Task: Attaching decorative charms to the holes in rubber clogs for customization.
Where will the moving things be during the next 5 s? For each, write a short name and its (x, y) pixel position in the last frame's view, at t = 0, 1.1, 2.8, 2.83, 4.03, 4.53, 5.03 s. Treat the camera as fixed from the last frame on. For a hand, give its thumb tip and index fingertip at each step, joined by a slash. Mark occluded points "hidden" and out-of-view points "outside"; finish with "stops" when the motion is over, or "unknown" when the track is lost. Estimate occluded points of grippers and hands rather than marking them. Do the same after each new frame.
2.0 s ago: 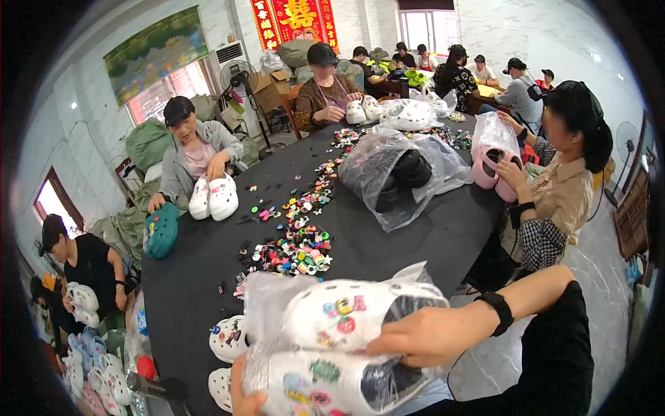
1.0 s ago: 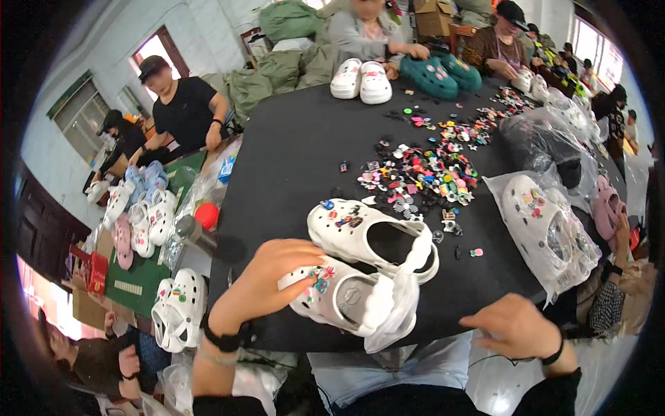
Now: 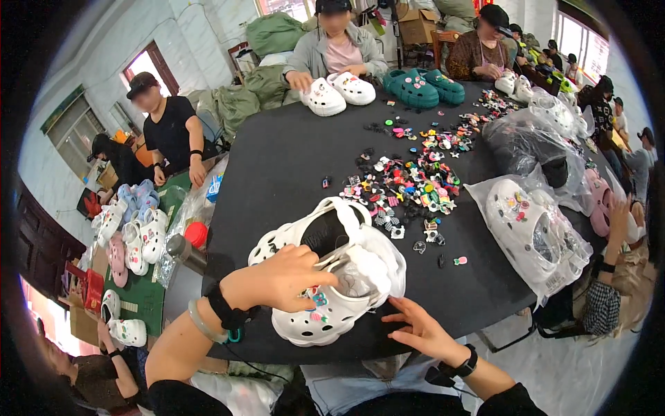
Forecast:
white clog with football and dark charms: (303, 235) (316, 316) stops
white clog with tropical charms and scalloped strap: (338, 300) (383, 304) (391, 299) (391, 299) (379, 320) (385, 311) (388, 311)
teal-handled scissors: (233, 333) (233, 333) (234, 355) (250, 355) (459, 315) (444, 313) (427, 312)
left hand: (314, 296)/(331, 284) (294, 337)/(284, 304) (213, 383)/(210, 366) (237, 383)/(234, 367) (403, 291)/(403, 290) (395, 277)/(394, 272) (396, 261)/(397, 256)
right hand: (394, 339)/(395, 296) (408, 296)/(406, 272) (368, 387)/(355, 371) (368, 388)/(354, 370) (452, 333)/(450, 304) (441, 332)/(450, 293) (432, 324)/(441, 289)

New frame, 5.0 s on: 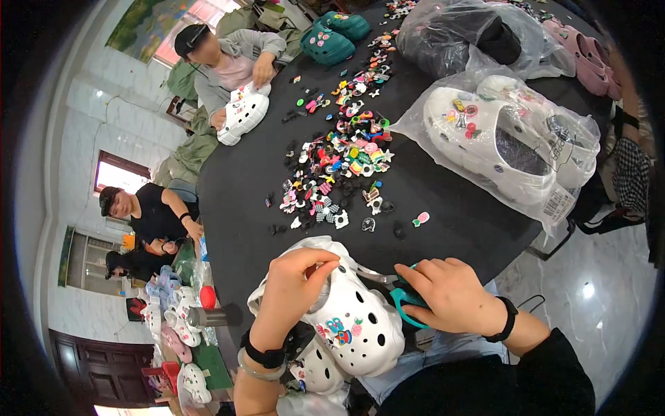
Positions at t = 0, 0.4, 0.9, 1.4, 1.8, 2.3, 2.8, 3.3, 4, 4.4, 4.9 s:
white clog with football and dark charms: (317, 364) (317, 364) (317, 364) (317, 364) (317, 364) (317, 364) (317, 364) (317, 364) (317, 364) (269, 344) (269, 342)
white clog with tropical charms and scalloped strap: (351, 314) (353, 313) (345, 305) (345, 305) (345, 305) (345, 305) (345, 305) (345, 305) (345, 305) (332, 309) (330, 307)
teal-handled scissors: (403, 295) (396, 290) (385, 333) (315, 401) (314, 392) (262, 361) stops
left hand: (332, 266)/(332, 259) (334, 265)/(335, 258) (304, 387)/(305, 381) (335, 399)/(340, 391) (334, 395)/(338, 383) (283, 373)/(285, 371) (315, 408)/(312, 402) outside (294, 368)/(274, 344) (301, 353)/(284, 334) (292, 349)/(284, 332)
right hand: (408, 309)/(402, 269) (401, 302)/(394, 267) (410, 362)/(390, 304) (345, 412)/(311, 386) (318, 408)/(294, 386) (345, 391)/(330, 367) (345, 382)/(327, 333) (377, 273)/(366, 206) (409, 323)/(399, 279) (383, 337)/(367, 282) (373, 337)/(366, 278)

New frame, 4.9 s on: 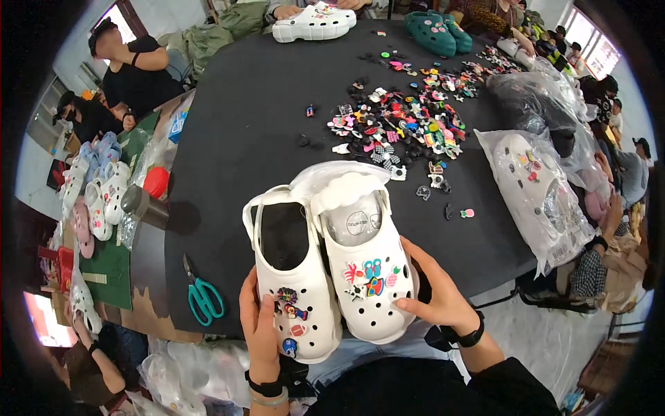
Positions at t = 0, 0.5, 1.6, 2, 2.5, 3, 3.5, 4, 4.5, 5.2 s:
red bag-shaped charm: hidden hidden hidden hidden (475, 219) (443, 249) (397, 262) (386, 264) (385, 259) (383, 256)
left hand: (269, 294)/(259, 267) (258, 298)/(255, 273) (242, 298)/(245, 276) (245, 297)/(247, 277) (244, 299)/(247, 276) (250, 299)/(250, 276) stops
right hand: (395, 305)/(407, 241) (422, 283)/(425, 239) (458, 219)/(453, 204) (450, 209)/(451, 195) (484, 218)/(469, 206) (450, 248)/(436, 237) (404, 263)/(406, 256) (391, 265)/(393, 263) (389, 261)/(396, 262) (388, 265)/(379, 229)

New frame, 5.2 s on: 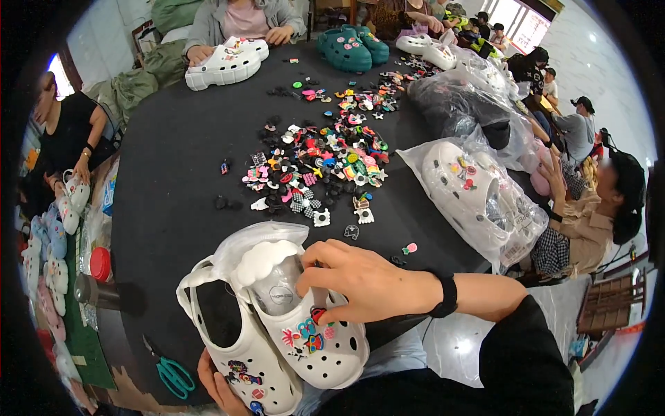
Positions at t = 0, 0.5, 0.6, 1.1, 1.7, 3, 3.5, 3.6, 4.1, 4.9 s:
yellow-orange charm: hidden hidden hidden hidden hidden hidden (356, 215) (351, 233) (328, 388) (226, 362)
left hand: (214, 372)/(211, 349) (216, 375)/(210, 349) (218, 375)/(209, 350) (220, 377)/(208, 351) (220, 370)/(211, 346) (210, 368)/(203, 344) (215, 368)/(207, 346) (216, 367)/(208, 345) (251, 396)/(221, 378) (217, 364)/(215, 354)
right hand: (326, 319)/(307, 290) (326, 322)/(307, 300) (327, 321)/(312, 305) (326, 320)/(318, 306) (334, 318)/(322, 307) (339, 197)/(327, 189) (359, 219)/(340, 213) (358, 233)/(338, 226) (339, 385)/(319, 380) (313, 372)/(302, 364)

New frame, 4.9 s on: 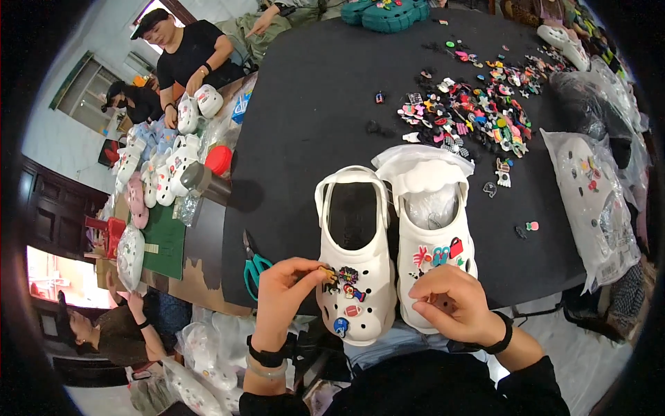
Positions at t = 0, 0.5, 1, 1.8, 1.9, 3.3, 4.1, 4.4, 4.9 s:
white clog with football and dark charms: (355, 260) (355, 260) (355, 260) (356, 261) (356, 262) (354, 263) (359, 262) (354, 266) (274, 339)
white clog with tropical charms and scalloped strap: (434, 239) (434, 239) (434, 239) (434, 239) (434, 239) (434, 239) (434, 239) (434, 245) (303, 286)
red bag-shaped charm: (456, 248) (456, 248) (456, 248) (456, 248) (456, 248) (456, 248) (456, 248) (457, 251) (287, 281)
left hand: (318, 273)/(320, 263) (327, 277)/(327, 264) (335, 280)/(339, 243) (344, 283)/(342, 266) (344, 282)/(342, 265) (344, 272)/(358, 244) (376, 249)/(394, 216) (415, 248)/(415, 226) (255, 289)/(263, 276)
right hand: (417, 305)/(414, 292) (418, 305)/(414, 297) (419, 305)/(417, 299) (422, 307)/(417, 303) (422, 307)/(418, 302) (454, 302)/(454, 297) (474, 274)/(474, 267) (477, 270)/(478, 264) (486, 268)/(487, 265)

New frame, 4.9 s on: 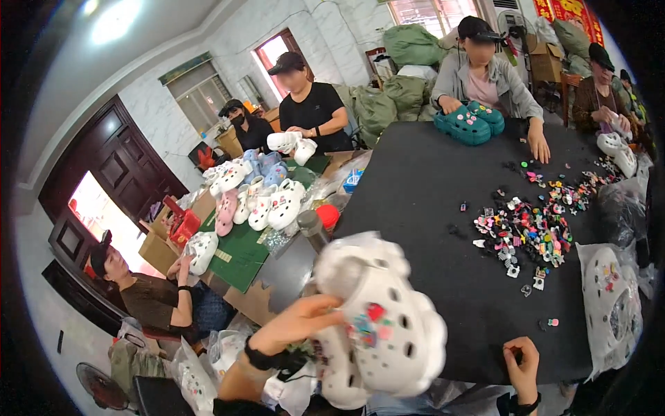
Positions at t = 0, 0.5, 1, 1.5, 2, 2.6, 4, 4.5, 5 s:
pair of white clogs in a clear plastic bag: (611, 304) (611, 304) (611, 304) (611, 304) (611, 304) (611, 304) (606, 307) (602, 303) (550, 316)
white clog with football and dark charms: (339, 354) (261, 297) (271, 278) stops
white clog with tropical charms and scalloped strap: (384, 317) (241, 268) (244, 276) stops
teal-handled scissors: (335, 317) (335, 317) (335, 317) (335, 317) (335, 308) (320, 307) hidden (342, 274) (342, 274)
left hand: (339, 315)/(345, 310) (234, 279)/(246, 276) (246, 271)/(252, 272) (266, 289)/(263, 279) (349, 329)/(339, 315) (312, 314)/(310, 317) (338, 310)/(330, 295) (339, 312)/(330, 295) (361, 334)/(358, 309)

